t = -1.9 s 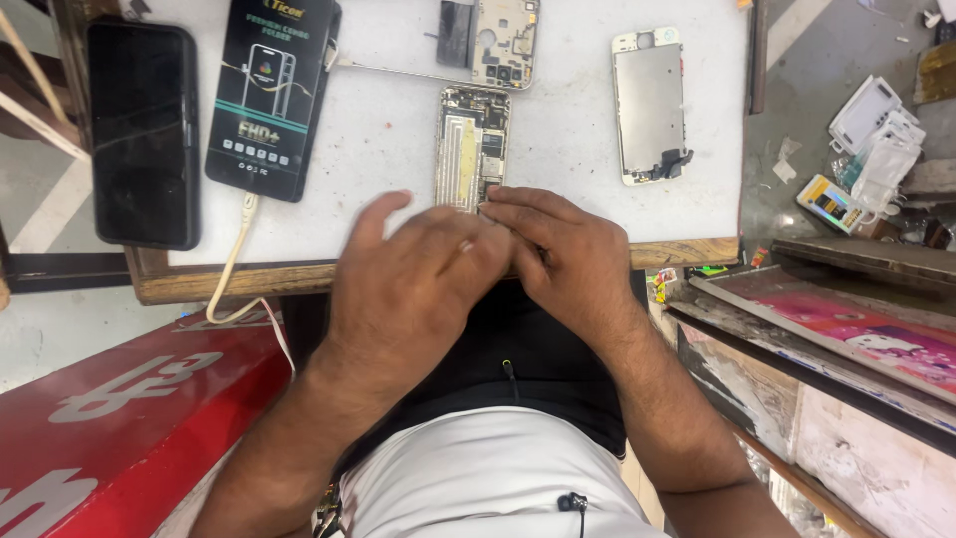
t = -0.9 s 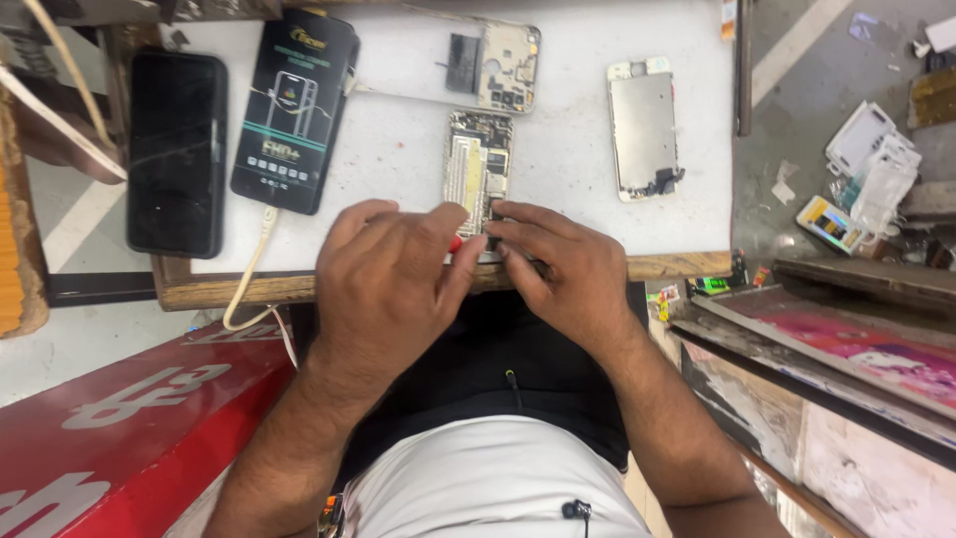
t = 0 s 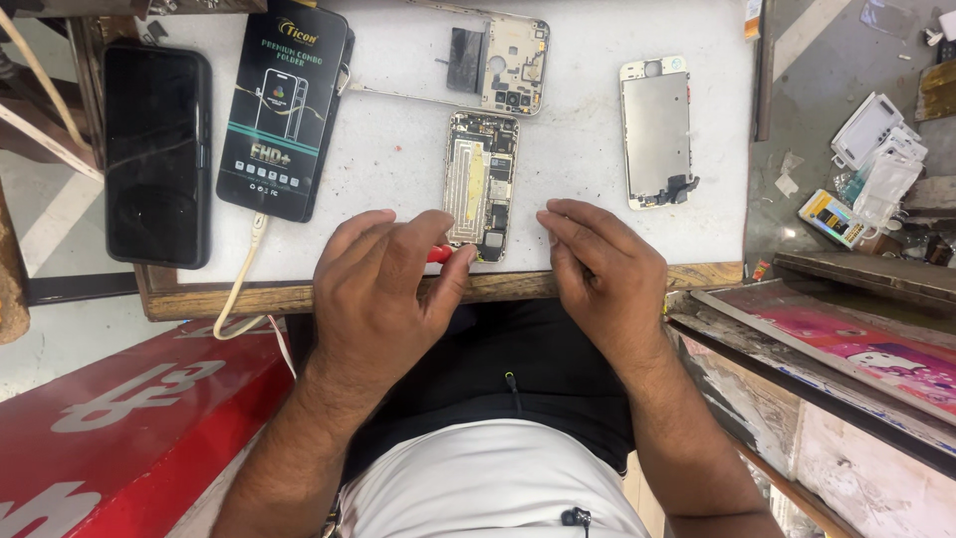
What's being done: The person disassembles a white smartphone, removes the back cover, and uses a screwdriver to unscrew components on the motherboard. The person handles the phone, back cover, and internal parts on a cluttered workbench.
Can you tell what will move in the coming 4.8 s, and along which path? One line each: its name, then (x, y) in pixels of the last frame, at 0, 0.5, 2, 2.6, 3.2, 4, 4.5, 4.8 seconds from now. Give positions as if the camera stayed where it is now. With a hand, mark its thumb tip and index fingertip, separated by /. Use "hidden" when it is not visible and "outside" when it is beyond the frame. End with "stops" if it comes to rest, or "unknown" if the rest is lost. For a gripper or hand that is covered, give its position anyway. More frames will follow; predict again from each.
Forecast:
red-handled precision screwdriver: (439, 254) (475, 260) (487, 267) (510, 265) (500, 259) (532, 280) (498, 260) (515, 279)
left hand: (471, 251)/(442, 216) (497, 261)/(476, 225) (500, 275)/(487, 241) (533, 264)/(538, 243) (533, 258)/(530, 245) (537, 292)/(550, 285) (506, 263)/(509, 209) (516, 292)/(548, 272)
right hand: (558, 234)/(545, 212) (526, 252)/(503, 226) (524, 251)/(503, 228) (516, 261)/(508, 230) (515, 255)/(509, 229) (512, 264)/(509, 230) (527, 262)/(509, 228) (510, 273)/(486, 226)

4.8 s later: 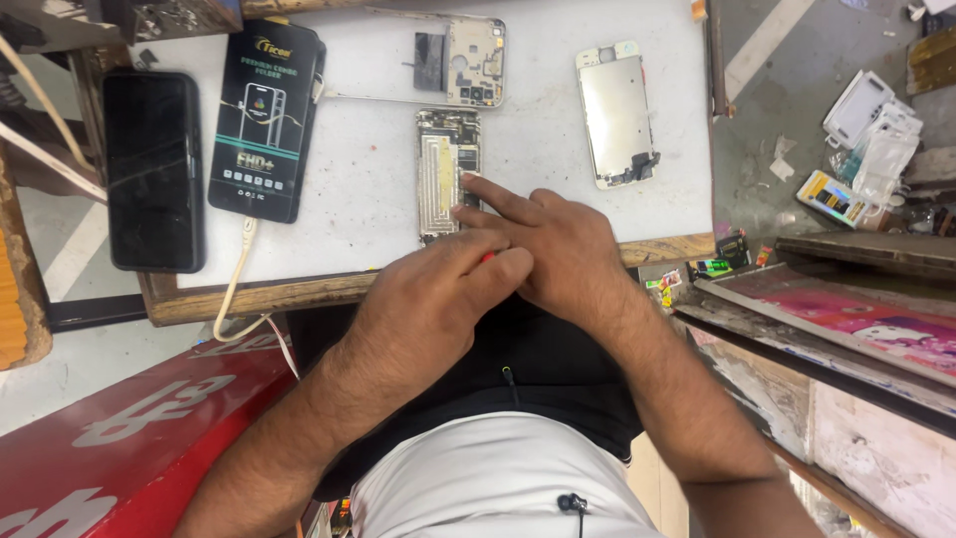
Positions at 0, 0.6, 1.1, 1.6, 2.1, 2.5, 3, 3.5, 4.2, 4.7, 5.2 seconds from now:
red-handled precision screwdriver: (488, 257) (485, 249) hidden hidden hidden (445, 233) (444, 230) (392, 225) (384, 228) (379, 228) (396, 210)
left hand: (492, 272)/(517, 247) (489, 264)/(502, 256) (508, 245)/(496, 197) (503, 251)/(498, 203) (514, 248)/(492, 196) (481, 234)/(447, 192) (480, 236)/(443, 193) (431, 222)/(377, 185) (426, 224)/(368, 188) (419, 225)/(361, 190) (431, 208)/(378, 174)
right hand: (492, 259)/(465, 215) (494, 252)/(480, 228) (508, 247)/(483, 215) (523, 237)/(493, 209) (553, 205)/(533, 184) (527, 225)/(512, 203) (501, 243)/(496, 225) (502, 252)/(493, 239) (501, 251)/(498, 239) (499, 245)/(497, 241) (488, 246)/(491, 240)

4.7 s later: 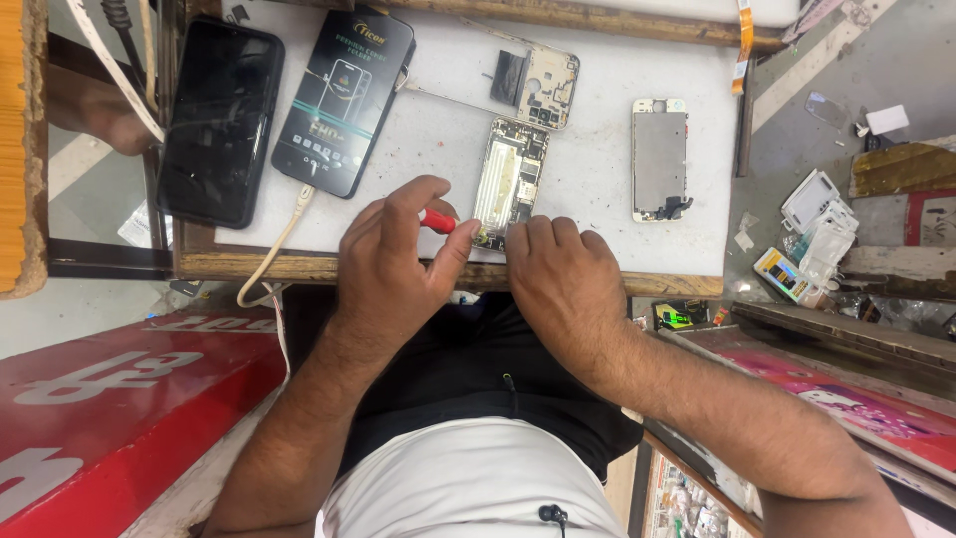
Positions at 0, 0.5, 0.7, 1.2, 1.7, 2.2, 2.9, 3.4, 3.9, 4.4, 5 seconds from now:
red-handled precision screwdriver: (442, 223) (453, 210) (452, 209) (448, 210) (410, 200) (402, 204) (418, 210) (450, 212) (452, 207) (450, 209) (408, 210)
left hand: (474, 228)/(440, 184) (483, 215)/(447, 174) (483, 213)/(444, 171) (473, 211)/(436, 173) (431, 200)/(378, 171) (421, 200)/(370, 161) (438, 215)/(393, 169) (478, 257)/(477, 219) (480, 260)/(474, 234) (479, 260)/(479, 224) (433, 227)/(443, 167)
right hand: (531, 261)/(534, 256) (525, 259)/(531, 254) (527, 253)/(538, 245) (557, 228)/(568, 220) (592, 233)/(570, 214) (611, 254)/(583, 254) (547, 249)/(546, 241) (512, 263)/(506, 230) stops

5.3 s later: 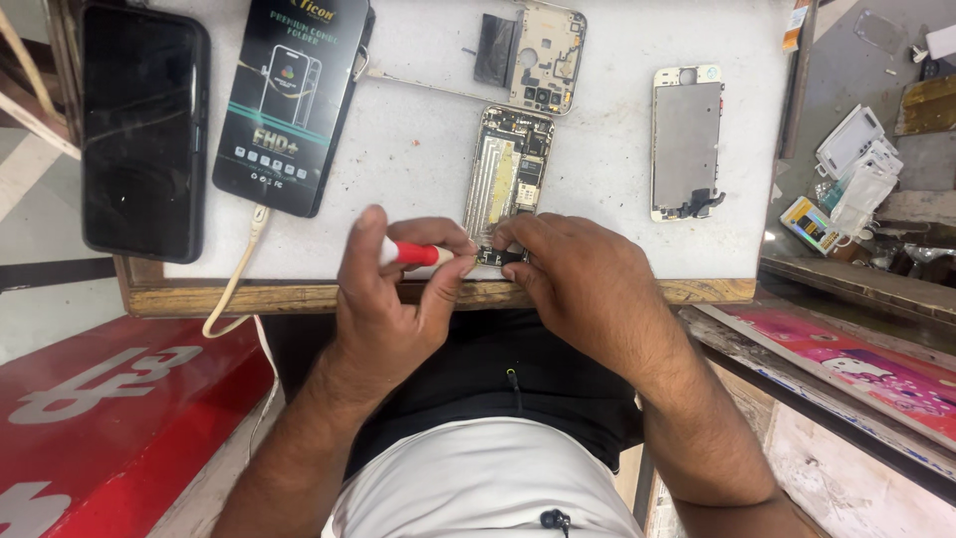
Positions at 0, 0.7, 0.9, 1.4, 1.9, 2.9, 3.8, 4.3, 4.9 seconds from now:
red-handled precision screwdriver: (424, 256) (500, 282) (498, 286) (501, 287) hidden hidden (461, 258) (479, 266) (458, 255)
left hand: (463, 258)/(384, 212) (521, 298)/(538, 284) (524, 293)/(541, 284) (504, 303)/(525, 290) (495, 280)/(475, 239) (516, 270)/(488, 221) (492, 257)/(466, 225) (499, 251)/(495, 215) (487, 251)/(442, 218)
right hand: (504, 269)/(505, 233) (508, 269)/(512, 246) (513, 274)/(509, 240) (517, 270)/(507, 233) (511, 271)/(504, 237) (508, 267)/(509, 239) (505, 267)/(509, 242) (503, 265)/(509, 240) (544, 264)/(549, 252)

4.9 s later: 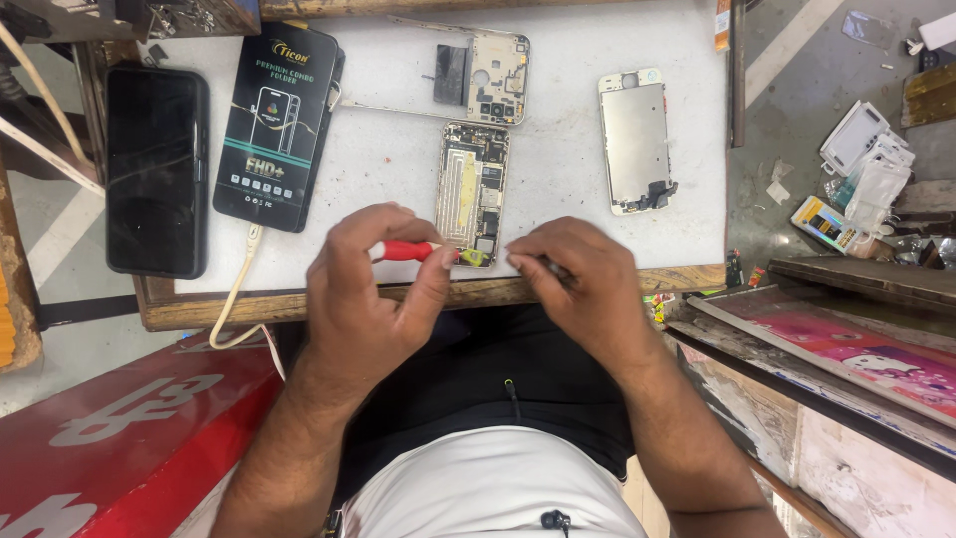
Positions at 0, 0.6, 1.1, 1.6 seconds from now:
red-handled precision screwdriver: (423, 251) (431, 260) (461, 275) (464, 255)
left hand: (452, 247)/(403, 217) (455, 261)/(428, 225) (475, 292)/(495, 270) (500, 270)/(484, 249)
right hand: (517, 262)/(520, 251) (518, 269)/(495, 246) (514, 270)/(496, 245) (508, 267)/(500, 252)

